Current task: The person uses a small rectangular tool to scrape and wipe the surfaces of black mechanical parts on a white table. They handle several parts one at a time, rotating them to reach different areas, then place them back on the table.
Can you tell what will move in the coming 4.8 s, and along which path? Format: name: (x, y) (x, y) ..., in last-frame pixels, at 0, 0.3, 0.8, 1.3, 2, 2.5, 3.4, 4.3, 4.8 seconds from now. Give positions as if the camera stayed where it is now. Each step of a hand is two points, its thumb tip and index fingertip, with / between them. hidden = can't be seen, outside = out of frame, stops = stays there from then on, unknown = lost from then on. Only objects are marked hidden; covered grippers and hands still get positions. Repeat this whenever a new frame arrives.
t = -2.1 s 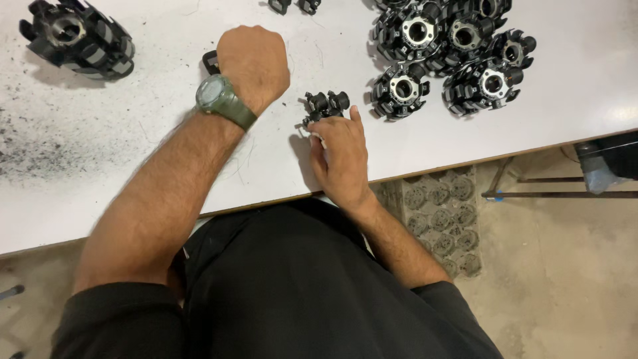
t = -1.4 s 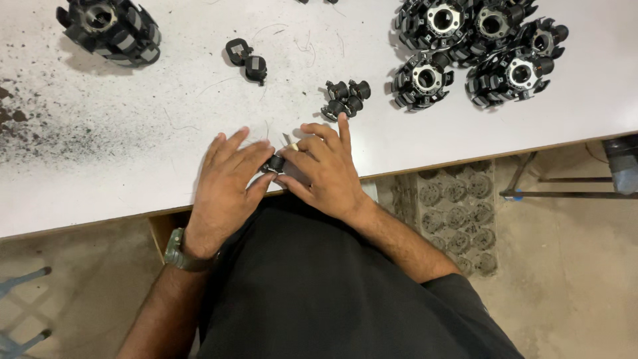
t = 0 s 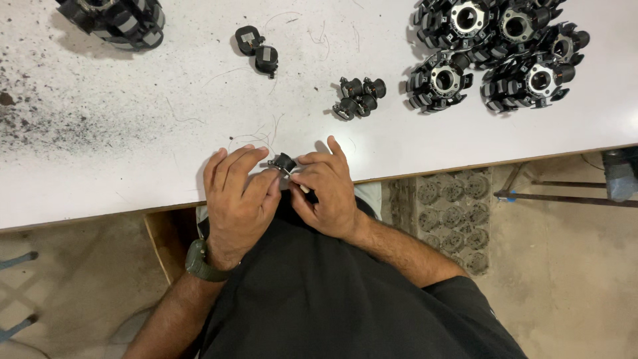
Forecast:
small rectangular scraper blade: (298, 183) (300, 187) (301, 184) (282, 171) (298, 142) (295, 146) (301, 183) (338, 125) (314, 149)
small black coil: (283, 165) (283, 165) (284, 160) (277, 156) (278, 157) (282, 164) (285, 158) (327, 109) (327, 109)
small black coil: (266, 60) (266, 60) (266, 60) (266, 60) (266, 60) (266, 60) (266, 60) (272, 68) (299, 165)
left hand: (274, 177)/(272, 173) (274, 177)/(272, 181) (275, 172)/(273, 168) (268, 168)/(267, 163) (262, 165)/(262, 157) (273, 167)/(273, 162) (274, 172)/(267, 167) (287, 69)/(263, 75) (284, 166)/(298, 134)
right hand: (294, 186)/(295, 178) (294, 188)/(296, 180) (294, 183)/(297, 176) (288, 180)/(283, 175) (282, 172)/(286, 149) (287, 179)/(290, 155) (295, 183)/(296, 175) (339, 144)/(328, 133) (296, 180)/(311, 160)

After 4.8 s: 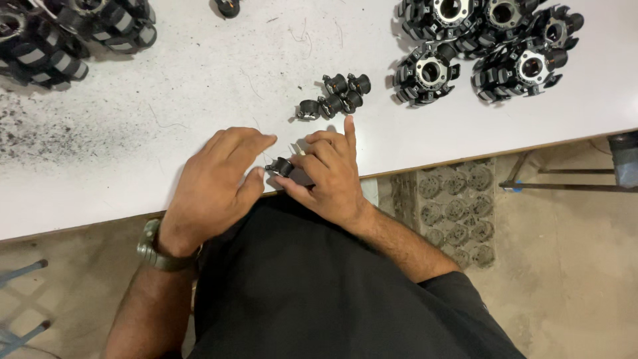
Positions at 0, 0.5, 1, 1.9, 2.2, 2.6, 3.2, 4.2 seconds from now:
small rectangular scraper blade: (296, 150) (296, 146) (297, 189) (296, 190) (295, 190) (295, 191) (283, 181) (304, 147)
small black coil: (281, 167) (278, 167) (275, 169) stops
left hand: (262, 168)/(273, 136) (264, 183)/(263, 174) (268, 184)/(265, 178) (267, 182)/(263, 179) (271, 183)/(269, 181) (268, 178)/(265, 175) (265, 181)/(263, 175) (248, 174)/(249, 164)
right hand: (280, 181)/(294, 161) (279, 182)/(291, 160) (290, 188)/(289, 181) (288, 187)/(288, 183) (286, 185)/(288, 182) (287, 188)/(285, 183) (286, 185)/(284, 186) (298, 173)/(295, 159)

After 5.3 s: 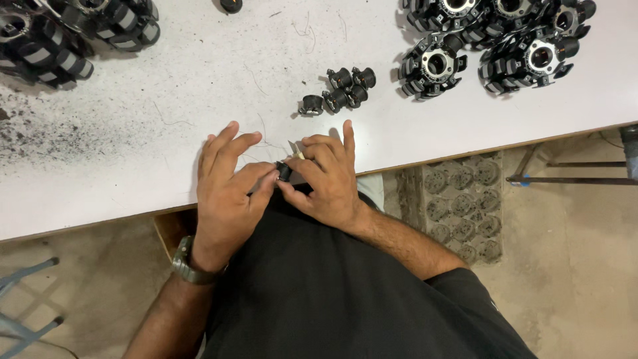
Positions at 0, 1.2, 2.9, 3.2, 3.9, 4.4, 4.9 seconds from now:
small rectangular scraper blade: (296, 151) (294, 149) hidden hidden (296, 141) (279, 131) (286, 181)
small black coil: (283, 171) (282, 171) (308, 119) (312, 106) stops
small black coil: (230, 5) (230, 5) (230, 5) (242, 58) (266, 161) stops
left hand: (272, 176)/(271, 168) (265, 197)/(256, 178) (265, 115)/(251, 99) unknown
right hand: (280, 183)/(289, 163) (279, 184)/(291, 162) (315, 142)/(309, 134) (320, 126)/(314, 115) (286, 178)/(294, 154) (268, 172)/(274, 146) (283, 183)/(280, 173)

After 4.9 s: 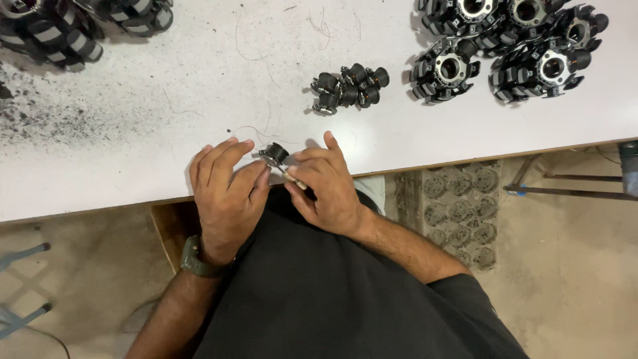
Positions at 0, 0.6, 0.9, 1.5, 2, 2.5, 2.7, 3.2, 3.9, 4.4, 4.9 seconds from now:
small rectangular scraper blade: (294, 179) (294, 173) (295, 175) (280, 164) (299, 125) (297, 137) (294, 137) (296, 141) (293, 180) (293, 180) (297, 169)
small black coil: (274, 155) (278, 150) (278, 150) (275, 150) (279, 150) (280, 156) (280, 157) (283, 162) (282, 159) (281, 160) (293, 154)
left hand: (264, 170)/(260, 165) (273, 166)/(271, 164) (264, 163)/(263, 157) (266, 167)/(266, 159) (263, 151)/(263, 148) (262, 165)/(261, 161) (270, 170)/(271, 163) (265, 169)/(261, 166) (269, 170)/(262, 167) (270, 171)/(264, 168) (283, 172)/(281, 162)
right hand: (290, 181)/(289, 170) (290, 174)/(288, 164) (292, 174)/(290, 166) (289, 169)/(284, 167) (283, 166)/(291, 140) (279, 170)/(290, 147) (281, 174)/(288, 148) (283, 177)/(288, 150) (293, 185)/(295, 175) (292, 183)/(290, 177) (308, 174)/(305, 167)

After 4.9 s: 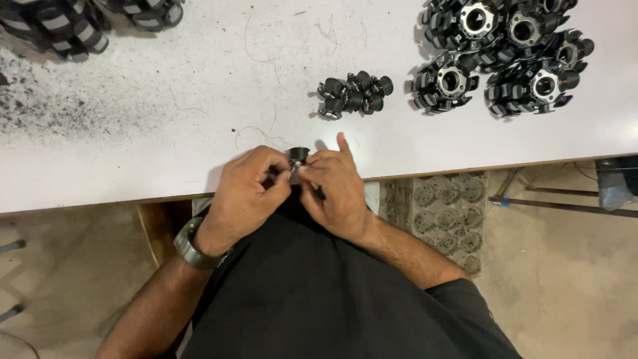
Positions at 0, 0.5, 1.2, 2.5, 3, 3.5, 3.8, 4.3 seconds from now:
small rectangular scraper blade: (300, 172) (411, 123) (335, 95) (323, 130) (337, 121) (324, 140) (320, 139) (323, 145)
bunch of small black coils: (367, 93) (384, 62) outside stops
black stator with metal hub: (140, 7) (140, 7) (140, 7) (166, 17) (250, 119) (292, 142) stops
left hand: (287, 175)/(286, 165) (394, 104)/(409, 55) (267, 155)/(273, 112) (219, 42)/outside (275, 156)/(242, 57) (301, 156)/(290, 140) (261, 167)/(254, 161) (297, 147)/(293, 133)
right hand: (310, 177)/(309, 170) (408, 135)/(425, 121) (336, 101)/(343, 92) (329, 138)/(327, 137) (338, 132)/(349, 121) (323, 144)/(333, 132) (314, 141)/(321, 133) (315, 148)/(326, 136)

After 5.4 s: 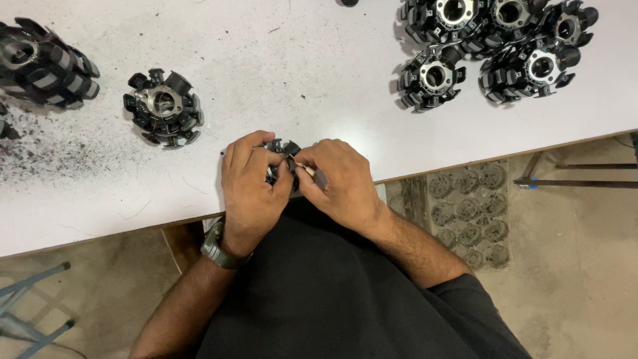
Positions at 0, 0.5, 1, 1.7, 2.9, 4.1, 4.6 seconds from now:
small rectangular scraper blade: (305, 169) (302, 170) (312, 164) (309, 165) (307, 175) (315, 150) (323, 138)
black stator with metal hub: (279, 165) (279, 165) (278, 168) (279, 169) (283, 173) (307, 158) (348, 64)
black stator with metal hub: (162, 102) (162, 102) (162, 102) (162, 102) (162, 102) (162, 102) (270, 165)
left hand: (285, 165)/(280, 162) (284, 167)/(279, 162) (270, 168)/(258, 156) (267, 166)/(269, 152) (271, 174)/(269, 168) (225, 147)/(183, 112) (288, 184)/(253, 116)
right hand: (299, 170)/(300, 161) (299, 171)/(298, 161) (306, 164)/(310, 156) (302, 166)/(305, 161) (296, 175)/(298, 167) (314, 154)/(315, 149) (329, 146)/(336, 137)

